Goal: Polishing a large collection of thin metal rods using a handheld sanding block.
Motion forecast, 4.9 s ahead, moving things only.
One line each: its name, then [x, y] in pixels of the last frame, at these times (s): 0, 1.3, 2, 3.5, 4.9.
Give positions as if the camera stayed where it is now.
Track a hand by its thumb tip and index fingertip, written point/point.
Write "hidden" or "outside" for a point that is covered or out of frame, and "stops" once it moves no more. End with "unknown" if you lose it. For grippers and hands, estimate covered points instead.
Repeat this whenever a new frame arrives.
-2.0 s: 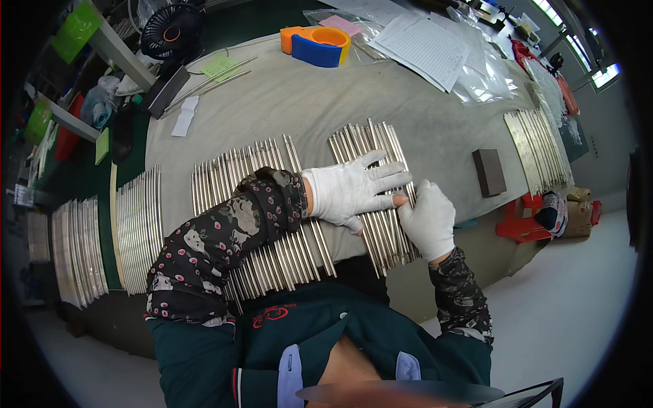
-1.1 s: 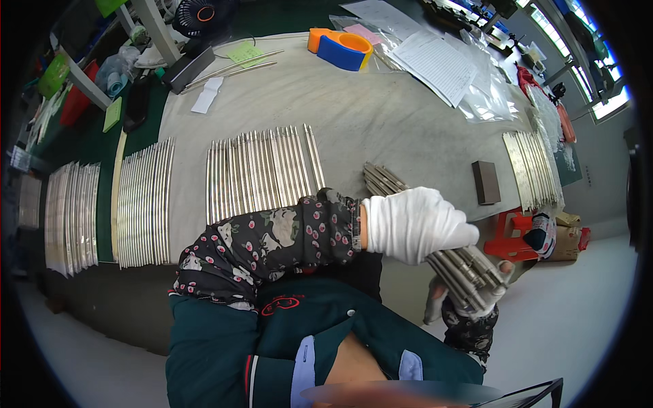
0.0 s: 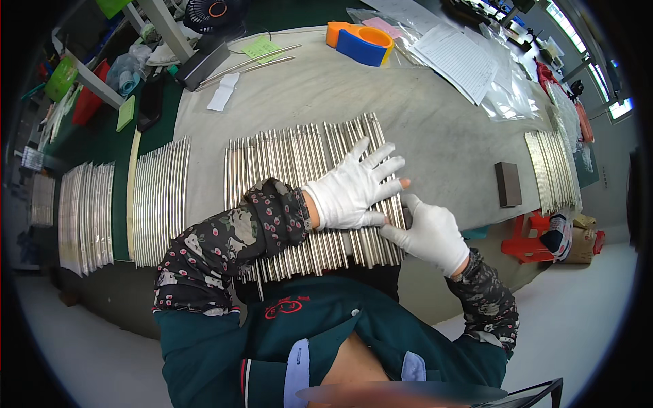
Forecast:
bundle of metal rods: [365, 191] [416, 186] [420, 190] [411, 176] [411, 176]
wide row of metal rods: [279, 204] [279, 204] [279, 204] [297, 201] [294, 197]
left hand: [385, 224]/[404, 179] [371, 178]/[391, 135] [414, 160]/[424, 128] [337, 200]/[356, 150] [307, 206]/[323, 147]
right hand: [392, 229]/[408, 208] [438, 247]/[451, 204] [438, 239]/[460, 200] [369, 294]/[365, 286] [304, 325]/[283, 319]

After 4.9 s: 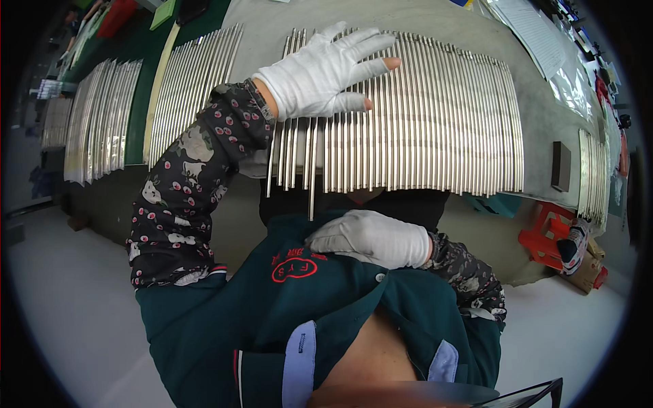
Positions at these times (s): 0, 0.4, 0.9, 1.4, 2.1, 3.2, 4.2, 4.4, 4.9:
wide row of metal rods: [349, 110] [359, 110] [362, 111] [359, 110] [359, 108] [349, 113] [352, 93] stops
thin metal rod: hidden hidden hidden hidden hidden hidden [439, 130] [487, 117] [510, 122]
left hand: [371, 118]/[397, 62] [339, 112]/[348, 61] [373, 113]/[383, 66] [353, 116]/[368, 68] [344, 118]/[365, 66] [380, 120]/[407, 84] [434, 95]/[424, 96] [497, 100]/[489, 100] [519, 116]/[511, 114]
right hand: [336, 258]/[312, 247] [335, 245]/[307, 218] [316, 234]/[289, 194] [340, 224]/[315, 191] [364, 229]/[344, 196] [389, 232]/[378, 204] [448, 213]/[451, 217] [485, 207]/[485, 211] [543, 184]/[559, 187]

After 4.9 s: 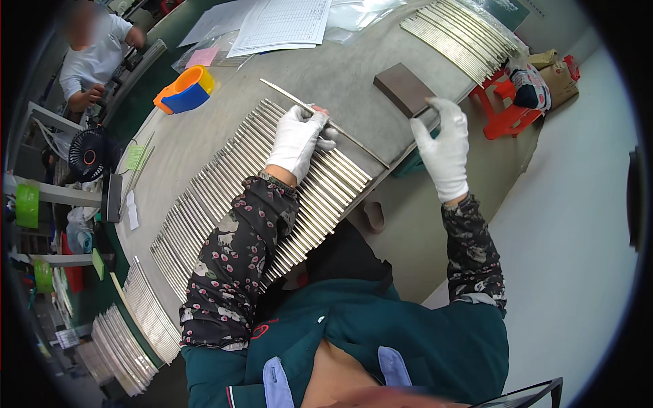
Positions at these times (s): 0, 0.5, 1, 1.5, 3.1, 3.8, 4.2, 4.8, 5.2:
brown sanding block: [404, 90] [404, 128] [412, 138] [398, 151] [406, 160] [407, 157] [430, 154] [406, 160] [411, 179]
thin metal rod: [326, 121] [325, 122] [327, 121] [326, 120] [325, 121] [324, 121] [326, 121] [338, 136] [332, 140]
left hand: [324, 108]/[322, 113] [323, 110]/[321, 114] [323, 108]/[323, 112] [324, 110]/[323, 113] [323, 110]/[322, 115] [321, 111]/[320, 116] [321, 110]/[321, 116] [312, 120]/[300, 103] [295, 164]/[294, 124]
right hand: [412, 120]/[430, 100] [395, 152]/[402, 114] [405, 158]/[413, 123] [398, 168]/[404, 135] [399, 190]/[404, 151] [407, 178]/[415, 142] [417, 184]/[421, 149] [406, 187]/[404, 150] [412, 206]/[409, 169]

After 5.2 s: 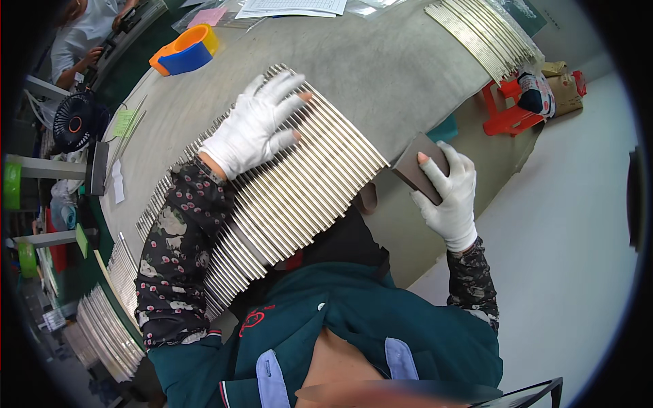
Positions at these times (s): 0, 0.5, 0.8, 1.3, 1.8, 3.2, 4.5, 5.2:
brown sanding block: [422, 166] [404, 188] [405, 185] [414, 172] [370, 174] [384, 208] [379, 216] [360, 233]
bundle of metal rods: [318, 142] [314, 140] [315, 138] [316, 147] [311, 142] [324, 145] [327, 126] [334, 125]
left hand: [301, 138]/[303, 95] [283, 96]/[283, 63] [285, 98]/[287, 66] [331, 106]/[321, 63] [326, 114]/[314, 74] [325, 108]/[313, 72] [275, 97]/[264, 58] [287, 108]/[281, 73]
right hand: [415, 193]/[420, 156] [394, 213]/[403, 178] [396, 210]/[405, 176] [406, 196]/[419, 159] [377, 195]/[381, 153] [373, 231]/[381, 197] [374, 241]/[378, 207] [363, 254]/[360, 221]

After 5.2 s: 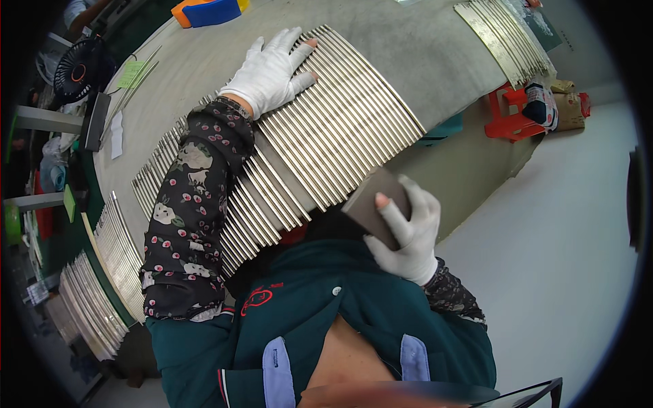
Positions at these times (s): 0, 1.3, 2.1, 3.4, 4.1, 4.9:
brown sanding block: [377, 207] [399, 182] [310, 225] [293, 203] [349, 152] [296, 144]
bundle of metal rods: [359, 99] [339, 99] stops
wide row of metal rods: [250, 163] [238, 183] [243, 171] [233, 169] [246, 167] [246, 175]
left hand: [312, 76]/[310, 41] [260, 156]/[265, 103] [283, 128]/[291, 83] [234, 179]/[222, 130] [285, 262]/[277, 224] [284, 276]/[276, 229]
right hand: [376, 230]/[383, 194] [389, 204]/[395, 170] [330, 234]/[323, 197] [313, 217]/[272, 224] [367, 181]/[337, 139] [310, 177]/[292, 120]

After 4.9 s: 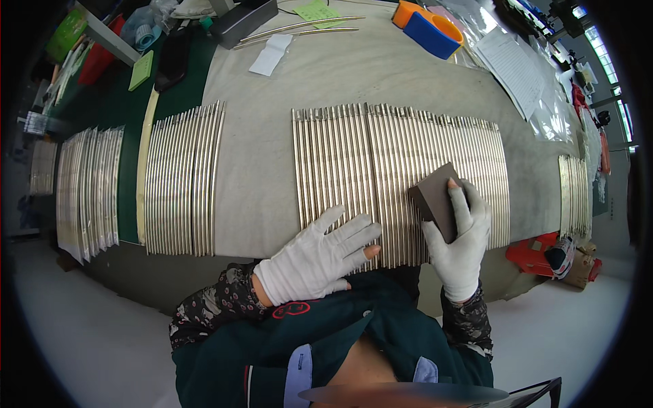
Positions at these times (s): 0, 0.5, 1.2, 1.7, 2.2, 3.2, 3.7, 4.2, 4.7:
brown sanding block: [439, 200] [431, 201] [394, 231] [374, 230] [372, 228] [376, 227] [381, 161] [367, 156] [358, 170]
thin metal rod: hidden hidden hidden [343, 186] [343, 183] [355, 184] [361, 204] [355, 196] [347, 148]
left hand: [343, 291]/[371, 251] [344, 289]/[374, 251] [338, 152]/[340, 116] [333, 112]/[331, 101] [327, 103]/[327, 92] [329, 95]/[329, 83] stops
right hand: [428, 228]/[453, 183] [421, 227]/[444, 183] [374, 274]/[404, 210] [357, 269]/[379, 216] [357, 258]/[378, 215] [364, 251]/[392, 211] [354, 198]/[382, 141] [349, 194]/[371, 137] [351, 204]/[371, 152]

